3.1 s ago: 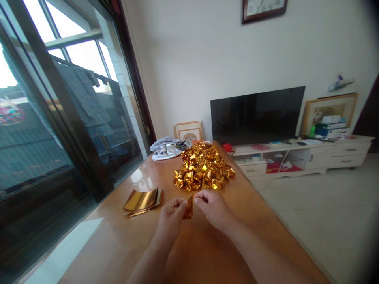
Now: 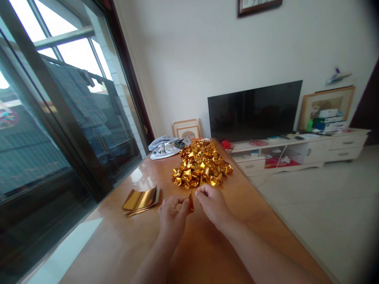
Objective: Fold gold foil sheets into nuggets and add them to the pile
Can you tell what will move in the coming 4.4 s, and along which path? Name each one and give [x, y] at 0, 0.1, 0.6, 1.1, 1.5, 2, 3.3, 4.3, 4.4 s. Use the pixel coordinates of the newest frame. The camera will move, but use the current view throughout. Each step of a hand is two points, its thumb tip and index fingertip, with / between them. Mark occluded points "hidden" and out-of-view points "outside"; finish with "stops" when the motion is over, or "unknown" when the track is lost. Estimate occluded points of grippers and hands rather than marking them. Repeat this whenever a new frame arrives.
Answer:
gold foil piece: [191, 204] [191, 204] [193, 205] [190, 208] [192, 210] [193, 200] [194, 212] [192, 210] [191, 210]
left hand: [190, 201]/[191, 206] [189, 201]/[191, 206] [192, 202]/[193, 207] [191, 199]/[191, 208] [192, 201]/[193, 211] [182, 195]/[191, 199] [186, 201]/[186, 209] stops
right hand: [198, 195]/[197, 198] [196, 196]/[196, 198] [195, 196]/[196, 200] [195, 193]/[197, 199] [194, 196]/[196, 202] [199, 186]/[201, 192] [191, 204]/[194, 209] stops

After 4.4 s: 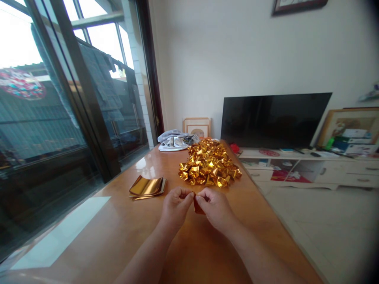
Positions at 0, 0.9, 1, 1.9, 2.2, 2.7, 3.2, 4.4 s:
gold foil piece: [198, 205] [197, 205] [197, 205] [198, 208] [197, 209] [198, 207] [194, 201] [197, 192]
left hand: [194, 194]/[192, 198] [190, 193]/[188, 201] [187, 190]/[188, 196] [194, 195]/[193, 200] [192, 195]/[193, 202] [193, 193]/[192, 199] [187, 190]/[186, 197] [188, 191]/[186, 193]
right hand: [197, 198]/[198, 204] [197, 197]/[199, 204] [197, 197]/[199, 202] [195, 197]/[196, 204] [195, 199]/[197, 204] [197, 198]/[200, 205] [200, 196]/[203, 205] [206, 194]/[200, 192]

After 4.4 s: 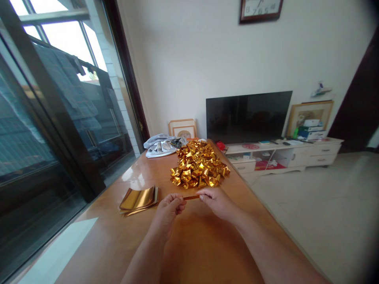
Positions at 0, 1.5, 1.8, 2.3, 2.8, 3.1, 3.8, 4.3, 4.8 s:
left hand: [183, 198]/[182, 200] [183, 202]/[181, 200] [183, 203]/[181, 198] [188, 204]/[187, 196] [189, 202]/[188, 195] [188, 204]/[188, 195] [189, 205]/[191, 195] [186, 207]/[191, 197] [185, 205]/[191, 196]

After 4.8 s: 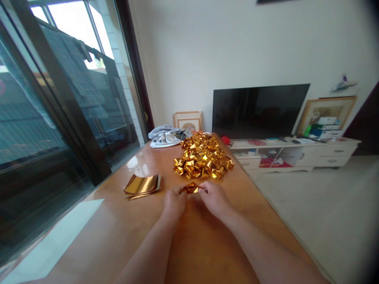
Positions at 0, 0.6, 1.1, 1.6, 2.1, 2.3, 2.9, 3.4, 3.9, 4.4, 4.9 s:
left hand: [186, 193]/[192, 185] [185, 195]/[192, 192] [186, 192]/[188, 188] [187, 190]/[187, 187] [191, 188]/[185, 188] [191, 188]/[187, 186] [192, 188]/[189, 184] [191, 189]/[189, 185] [190, 190]/[188, 185] [195, 193]/[189, 181] [196, 192]/[193, 198]

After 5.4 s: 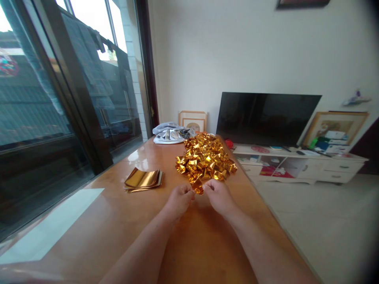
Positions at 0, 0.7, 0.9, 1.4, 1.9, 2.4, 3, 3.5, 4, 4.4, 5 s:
gold foil piece: [197, 188] [197, 188] [198, 187] [198, 189] [198, 189] [196, 191] [191, 182] [191, 181] [192, 183] stops
left hand: [196, 193]/[194, 198] [194, 193]/[190, 197] [195, 194]/[192, 198] [196, 194]/[192, 198] [196, 193]/[193, 197] [191, 186]/[193, 185] [185, 182]/[184, 181] [185, 184]/[186, 176] [187, 185]/[191, 179] [187, 185]/[191, 180] [187, 187]/[191, 182]
right hand: [205, 187]/[205, 192] [203, 191]/[206, 194] [204, 191]/[205, 195] [205, 192]/[208, 194] [205, 192]/[209, 194] [204, 194]/[206, 198] [199, 190]/[196, 185] [202, 187]/[195, 179] [202, 189]/[195, 181] [203, 188]/[198, 185] [204, 188]/[202, 191]

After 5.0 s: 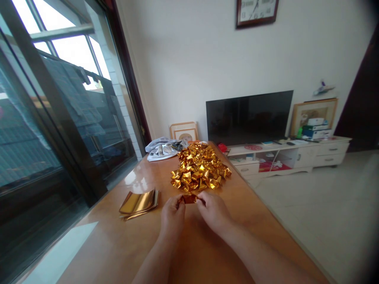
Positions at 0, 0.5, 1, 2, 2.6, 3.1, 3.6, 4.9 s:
gold foil piece: [189, 199] [194, 193] [196, 193] [194, 196] [193, 198] [192, 200] stops
left hand: [183, 204]/[187, 196] [185, 197]/[184, 190] [191, 201]/[187, 191] [182, 194]/[189, 197] [187, 197]/[186, 197] [186, 201]/[186, 203] [188, 206]/[186, 203] [187, 206]/[186, 207]
right hand: [200, 201]/[198, 204] [206, 195]/[205, 202] [205, 196]/[204, 199] [203, 196]/[204, 204] [205, 195]/[205, 201] [203, 197]/[201, 201] [203, 196]/[199, 196] [201, 199]/[198, 199]

